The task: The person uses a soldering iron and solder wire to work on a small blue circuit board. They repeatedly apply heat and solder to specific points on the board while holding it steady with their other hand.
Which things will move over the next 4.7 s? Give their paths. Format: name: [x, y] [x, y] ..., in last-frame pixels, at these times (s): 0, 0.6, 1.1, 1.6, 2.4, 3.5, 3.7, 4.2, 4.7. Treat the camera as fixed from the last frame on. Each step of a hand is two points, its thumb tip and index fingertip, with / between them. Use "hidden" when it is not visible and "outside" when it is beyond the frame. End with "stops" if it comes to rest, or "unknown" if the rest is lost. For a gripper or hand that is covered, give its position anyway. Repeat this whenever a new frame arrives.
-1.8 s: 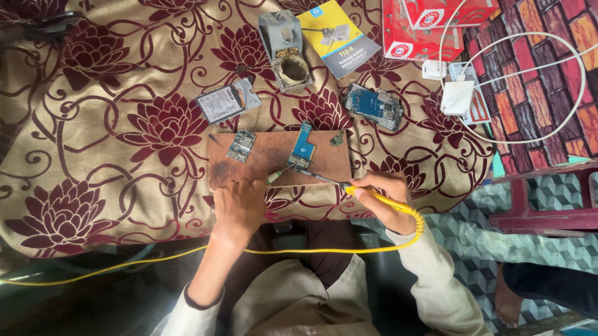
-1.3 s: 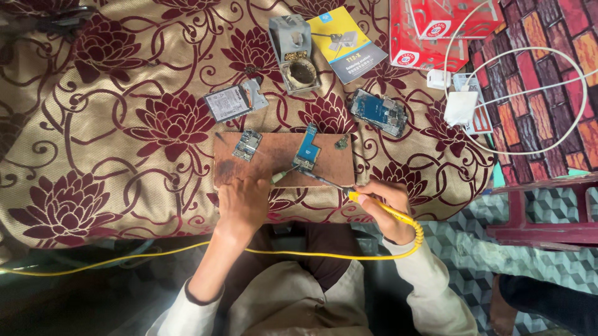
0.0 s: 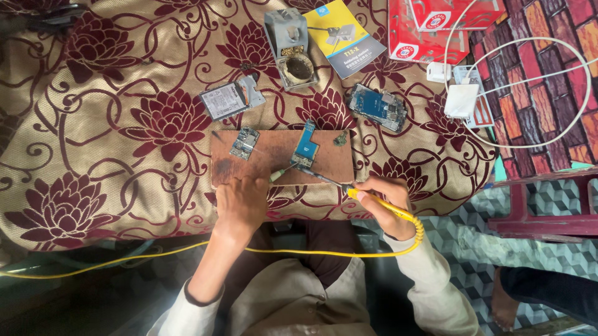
yellow soldering iron: [354, 193] [355, 194] [354, 194] [355, 194] [353, 195] [350, 188] [349, 176] [348, 171] [355, 169]
left hand: [258, 190]/[259, 191] [258, 191]/[260, 184] [254, 194]/[256, 193] [263, 191]/[262, 178] [262, 190]/[263, 186] [269, 188]/[280, 171] stops
right hand: [362, 196]/[357, 191] [363, 197]/[358, 192] [362, 197]/[359, 192] [361, 197]/[357, 192] [359, 198]/[357, 193] [356, 191]/[353, 191] [352, 178]/[350, 179] [349, 169]/[360, 178] [357, 166]/[365, 177]

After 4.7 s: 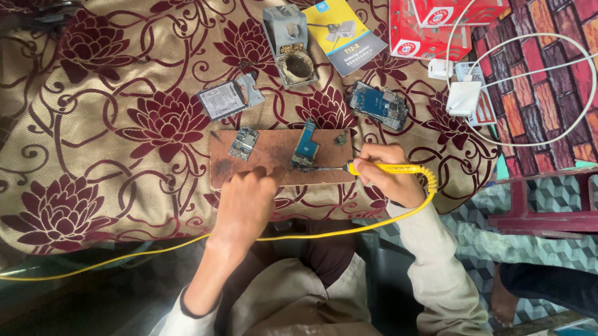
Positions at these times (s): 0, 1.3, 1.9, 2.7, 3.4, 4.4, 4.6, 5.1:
yellow soldering iron: [356, 168] [360, 170] [360, 172] [364, 182] [364, 181] stops
right hand: [358, 165]/[366, 176] [363, 165]/[372, 177] [364, 170]/[368, 177] [367, 190]/[365, 181] [368, 188]/[367, 180] [370, 188]/[367, 179] [375, 180]/[370, 175] [372, 180]/[370, 176]

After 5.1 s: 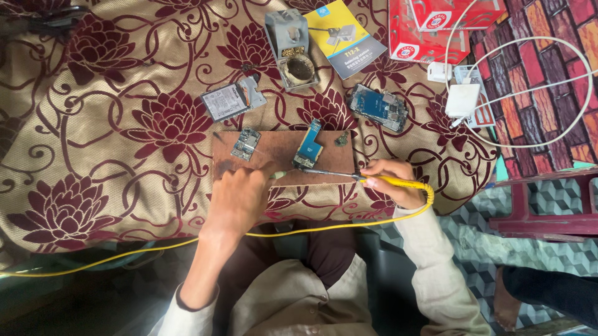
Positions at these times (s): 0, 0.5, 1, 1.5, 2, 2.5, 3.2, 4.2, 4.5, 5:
yellow soldering iron: [364, 178] [362, 184] [362, 185] [362, 184] [368, 180] [369, 179] [373, 175] [365, 180] [361, 183] [372, 160]
small blue L-shaped circuit board: [309, 148] [309, 148] [309, 148] [309, 148] [323, 159] [323, 159] [325, 155] stops
thin tool with pale green handle: [278, 175] [278, 176] [279, 177] [279, 177] [278, 177] [279, 172] [281, 175] [291, 173] stops
left hand: [265, 183]/[273, 169] [266, 183]/[277, 165] [264, 184]/[276, 166] [264, 184]/[277, 167] [261, 190]/[264, 187] [266, 184]/[270, 170] [267, 187]/[265, 184] [271, 185]/[288, 162] stops
right hand: [371, 182]/[369, 178] [368, 195]/[365, 185] [367, 195]/[365, 186] [365, 189]/[362, 183] [373, 177]/[370, 179] [374, 178]/[371, 178] [379, 174]/[374, 171] [373, 181]/[367, 177] [367, 185]/[367, 183] [376, 165]/[375, 156]

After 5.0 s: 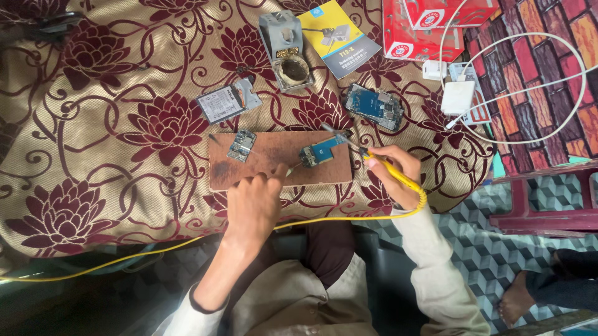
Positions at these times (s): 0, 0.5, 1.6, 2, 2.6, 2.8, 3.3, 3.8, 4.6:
yellow soldering iron: [368, 157] [362, 178] [350, 171] [353, 171] [357, 170] [356, 188] [360, 189] [368, 188] [364, 185]
small blue L-shaped circuit board: [320, 152] [310, 169] [293, 170] [294, 171] [299, 173] [299, 175] [305, 170] [307, 169] [303, 178]
thin tool with pale green handle: [288, 172] [280, 167] [275, 157] [282, 165] [281, 170] [282, 173] [282, 177] [282, 163] [287, 168]
left hand: [269, 187]/[280, 163] [264, 184]/[273, 157] [259, 172]/[265, 153] [269, 176]/[274, 158] [273, 180]/[275, 163] [273, 183]/[275, 162] [268, 191]/[263, 191] [276, 171]/[273, 157] [278, 177]/[280, 163]
right hand: [372, 163]/[372, 153] [369, 180]/[368, 177] [354, 173]/[355, 169] [358, 173]/[356, 169] [363, 173]/[359, 167] [362, 191]/[360, 185] [364, 191]/[364, 186] [376, 190]/[373, 183] [368, 186]/[368, 180]

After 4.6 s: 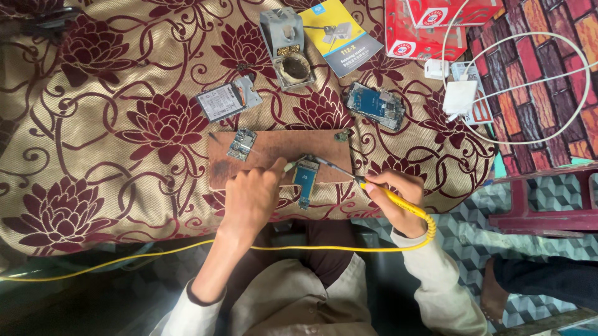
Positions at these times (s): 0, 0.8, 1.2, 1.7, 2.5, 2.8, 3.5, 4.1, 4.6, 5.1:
yellow soldering iron: [365, 185] [348, 193] [343, 197] [345, 196] [348, 194] [349, 194] [349, 194] [345, 197] [345, 197] [341, 198]
right hand: [369, 186]/[369, 180] [344, 194]/[346, 189] [338, 199]/[340, 192] [340, 196]/[342, 194] [344, 195]/[346, 191] [344, 196]/[346, 191] [344, 196]/[347, 193] [340, 198]/[342, 196] stops

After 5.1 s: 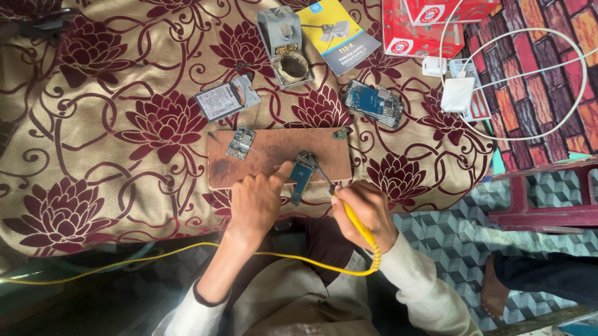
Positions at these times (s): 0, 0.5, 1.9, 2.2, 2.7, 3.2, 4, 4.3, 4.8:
yellow soldering iron: [340, 198] [347, 191] [344, 189] [345, 190] [349, 187] [353, 172] stops
small blue L-shaped circuit board: [301, 174] [301, 174] [308, 173] [323, 167] stops
right hand: [336, 200]/[339, 198] [343, 193]/[346, 189] [340, 189]/[343, 187] [340, 190]/[343, 186] [347, 186]/[352, 184] [353, 171]/[358, 175] [356, 175]/[360, 181] stops

